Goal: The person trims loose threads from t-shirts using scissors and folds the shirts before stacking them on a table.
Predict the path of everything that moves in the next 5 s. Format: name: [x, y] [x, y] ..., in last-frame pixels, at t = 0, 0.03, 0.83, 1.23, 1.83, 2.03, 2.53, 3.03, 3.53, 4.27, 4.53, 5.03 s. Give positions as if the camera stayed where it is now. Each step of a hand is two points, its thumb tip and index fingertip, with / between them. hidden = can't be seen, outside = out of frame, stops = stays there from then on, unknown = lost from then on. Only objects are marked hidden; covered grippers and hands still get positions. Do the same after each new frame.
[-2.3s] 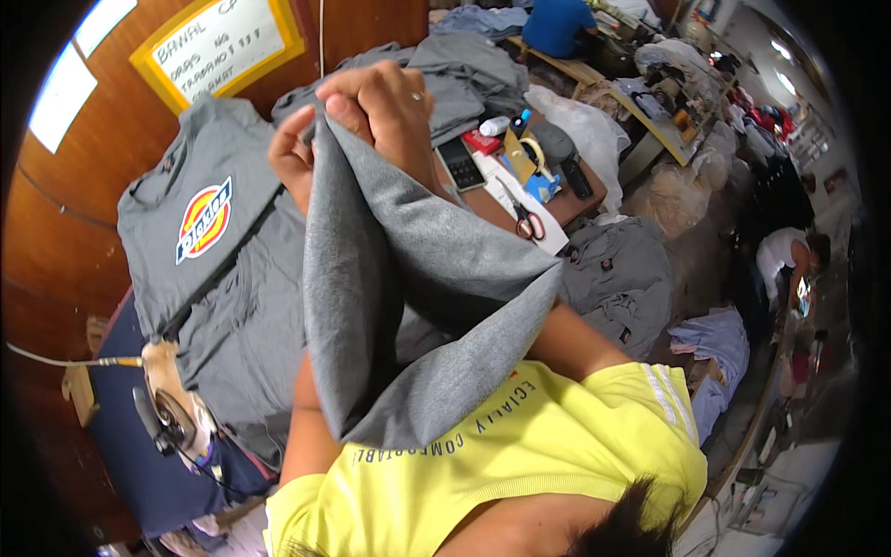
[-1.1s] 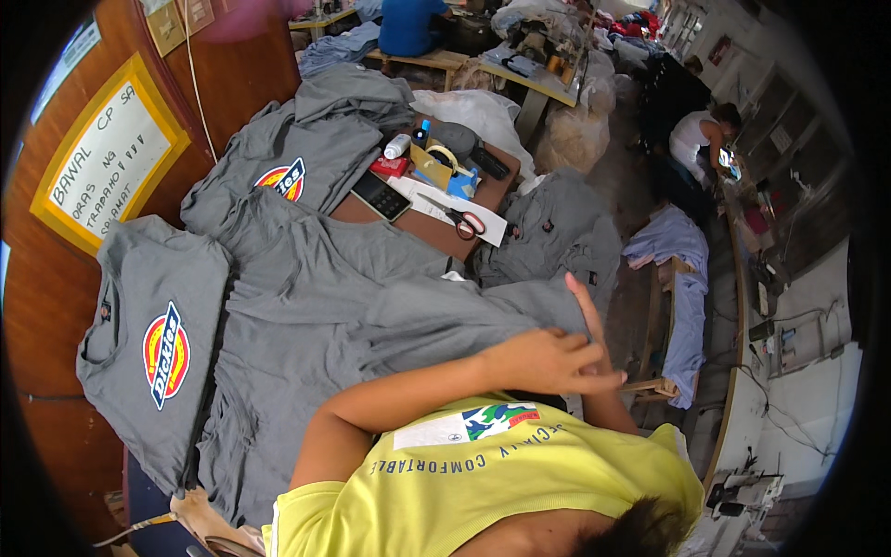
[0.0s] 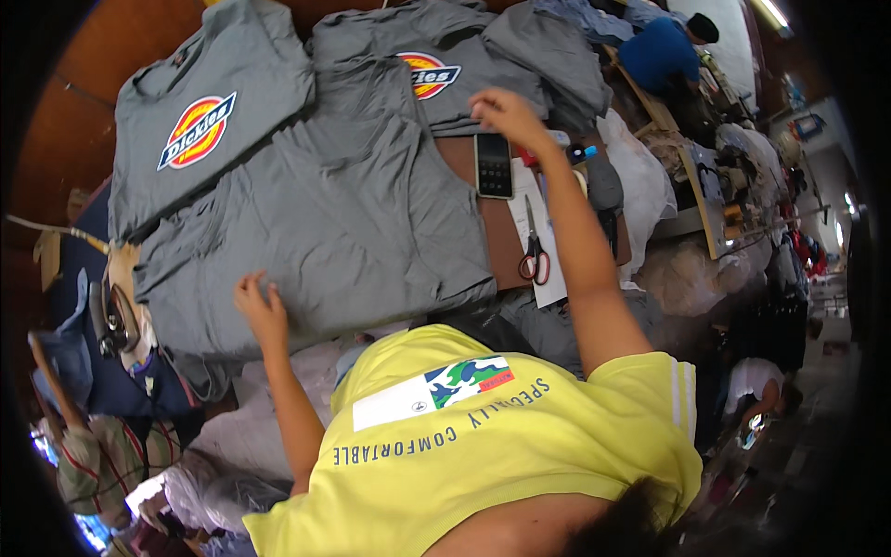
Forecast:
gray t-shirt: [334, 223] [334, 223] [310, 250] [289, 293] [324, 211] [324, 206] [338, 220] [341, 222] [340, 210] [323, 211] [320, 218] [319, 221]
scissors with black and red handles: [533, 248] [533, 248] [533, 248] [533, 248] [533, 248] [533, 248] [533, 248] [533, 248] [533, 248] [532, 243] [515, 253] [428, 298]
left hand: [275, 287]/[266, 273] [261, 286]/[250, 274] [215, 244]/[208, 234] [105, 308]/[103, 299] [149, 150]/[128, 131] [215, 262]/[191, 249] [196, 311]/[195, 314] [209, 316]/[203, 321] [204, 298]/[196, 293] [339, 289]/[337, 301] [332, 295]/[329, 306] [372, 306]/[365, 305]
right hand: [485, 107]/[484, 102] [467, 124]/[466, 126] [459, 272]/[463, 256] [621, 221]/[625, 206] [506, 78]/[519, 62] [491, 216]/[492, 202] [490, 261]/[498, 251] [490, 274]/[496, 250] [475, 279]/[476, 271] [534, 263]/[547, 244] [514, 269]/[525, 249] [441, 311]/[439, 284]

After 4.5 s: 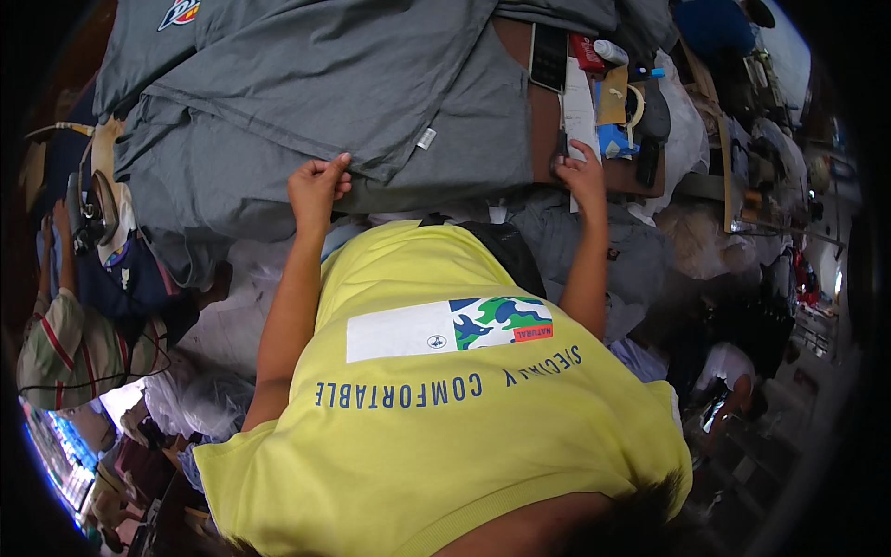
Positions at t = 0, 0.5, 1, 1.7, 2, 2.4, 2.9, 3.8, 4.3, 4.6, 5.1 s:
gray t-shirt: [341, 72] [339, 75] [335, 78] [336, 80] [335, 81] [333, 80] [335, 81] [326, 65] [349, 74] [370, 67] [375, 75]
scissors with black and red handles: [562, 143] [470, 161] [440, 176] [441, 175] [427, 169] [435, 174] [428, 169] [415, 128] [647, 166] [610, 108] [605, 138]
left hand: [345, 155]/[338, 169] [391, 171]/[381, 170] [389, 170]/[383, 162] [387, 167]/[380, 165] [388, 167]/[384, 161] [374, 161]/[370, 161] [379, 163]/[374, 156] [412, 154]/[412, 148] [232, 193]/[233, 176] [234, 180]/[230, 179] [237, 153]/[225, 176]
right hand: [553, 162]/[566, 146] [471, 188]/[474, 157] [451, 220]/[454, 173] [460, 208]/[456, 174] [438, 215]/[442, 168] [449, 208]/[450, 172] [440, 206]/[443, 170] [420, 169]/[436, 130] [622, 183]/[631, 160] [594, 120]/[600, 114] [594, 155]/[603, 143]

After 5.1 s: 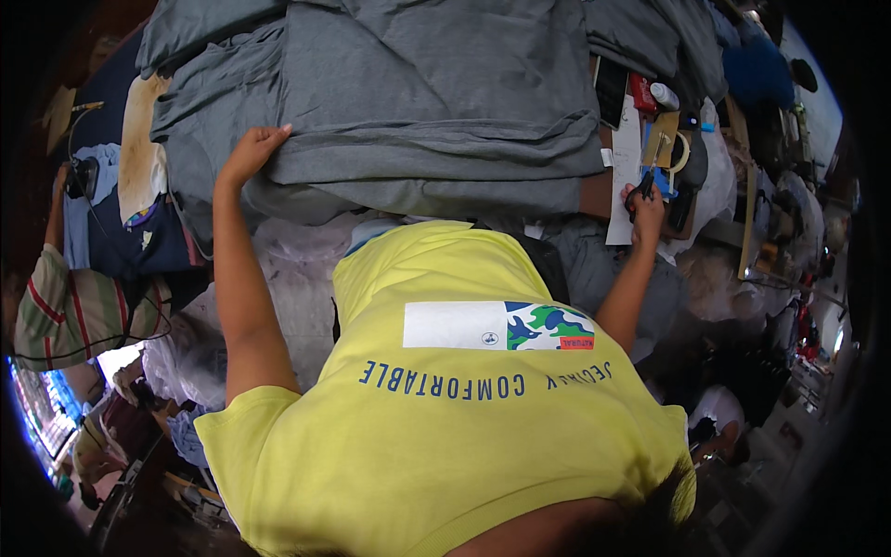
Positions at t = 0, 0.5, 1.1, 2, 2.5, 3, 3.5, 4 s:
gray t-shirt: [439, 77] [441, 81] [426, 85] [433, 78] [441, 70] [417, 34] [425, 47] [416, 52]
scissors with black and red handles: [647, 178] [631, 200] [632, 207] [632, 207] [632, 207] [632, 207] [632, 207] [632, 196]
left hand: [288, 130]/[271, 152] [296, 137]/[288, 151] [260, 118]/[279, 133] [380, 200]/[384, 161] [364, 155]/[363, 139] [450, 191]/[433, 173] [434, 147]/[433, 154] [402, 128]/[399, 128]
right hand: [633, 192]/[643, 181] [637, 201]/[642, 197] [595, 138]/[599, 134] [483, 176]/[481, 146] [479, 153]/[483, 142] [527, 1]/outside [590, 144]/[595, 136] [624, 215]/[638, 203]

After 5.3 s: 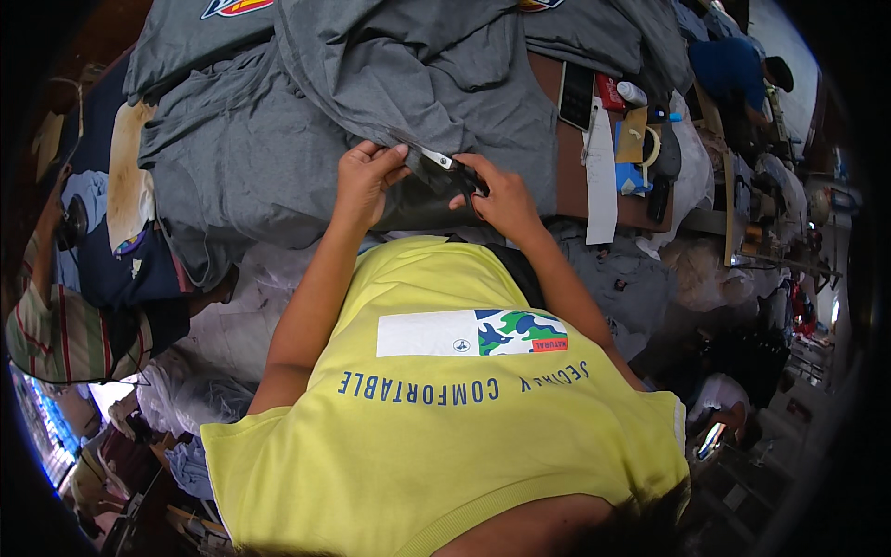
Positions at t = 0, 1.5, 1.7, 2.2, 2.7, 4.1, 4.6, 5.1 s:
gray t-shirt: [383, 67] [380, 63] [380, 62] [377, 60] [376, 60] [392, 60] [398, 34] [406, 74]
scissors with black and red handles: [448, 163] [429, 156] [433, 160] [424, 149] [430, 148] [547, 144] [612, 185] [609, 193]
left hand: [400, 145]/[399, 142] [384, 144]/[376, 133] [383, 144]/[376, 133] [388, 141]/[382, 131] [390, 141]/[384, 130] [430, 167]/[438, 172] [467, 198]/[471, 187] [392, 143]/[375, 119]
right hand: [462, 200]/[462, 159] [429, 205]/[445, 157] [435, 201]/[448, 161] [429, 192]/[445, 150] [431, 189]/[445, 150] [534, 159]/[545, 134] [610, 197]/[617, 183] [436, 101]/[443, 72]

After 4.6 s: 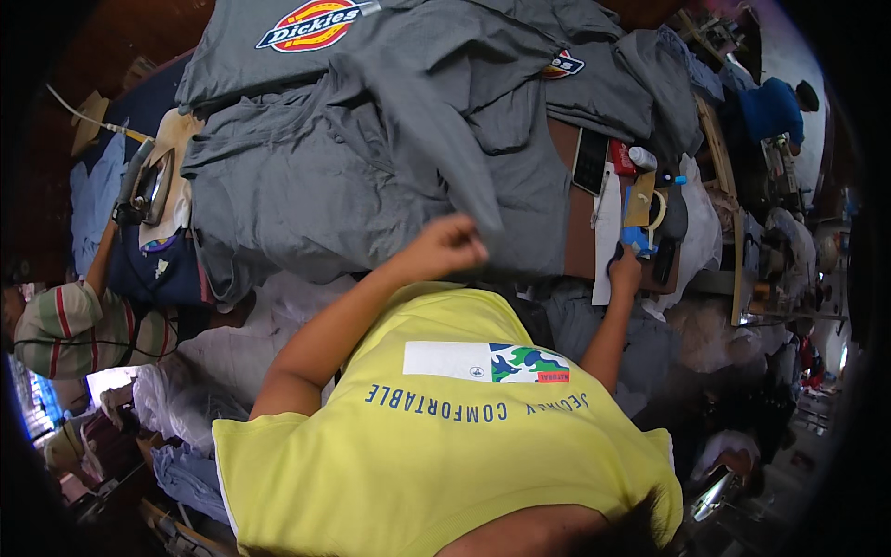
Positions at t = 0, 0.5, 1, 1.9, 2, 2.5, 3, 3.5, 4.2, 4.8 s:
gray t-shirt: [432, 97] [436, 134] [445, 142] [477, 183] [482, 171] [480, 293] [505, 198] [468, 101] [468, 139] [491, 141]
left hand: [480, 254]/[484, 244] [418, 196]/[405, 172] [373, 160]/[374, 153] [384, 132]/[379, 119] [376, 130]/[373, 117] [348, 165]/[375, 135] [336, 186]/[349, 152] outside [335, 171]/[337, 171] [406, 180]/[405, 156]
right hand: [618, 259]/[625, 246] [461, 161]/[469, 135] [539, 198]/[540, 186] [531, 221]/[536, 210] [532, 240]/[537, 230] [526, 267]/[530, 261] [595, 224]/[573, 213] [735, 53]/[741, 37] [571, 223]/[574, 222] [415, 199]/[421, 167]

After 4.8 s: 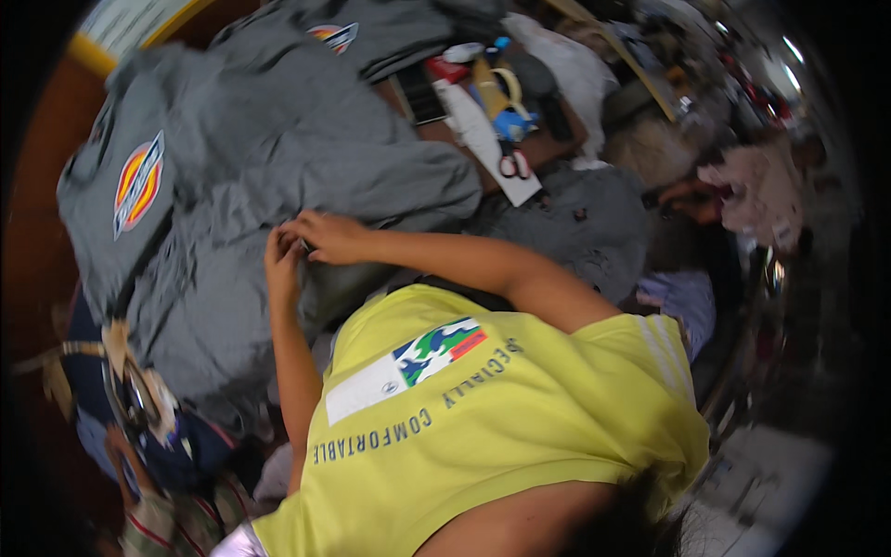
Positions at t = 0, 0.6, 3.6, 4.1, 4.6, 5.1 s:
gray t-shirt: [327, 160] [315, 170] [277, 146] [273, 204] [32, 250] [299, 207]
left hand: [294, 244]/[281, 226] [258, 206]/[251, 194] unknown
right hand: [307, 255]/[290, 230] [415, 143]/[404, 121] unknown

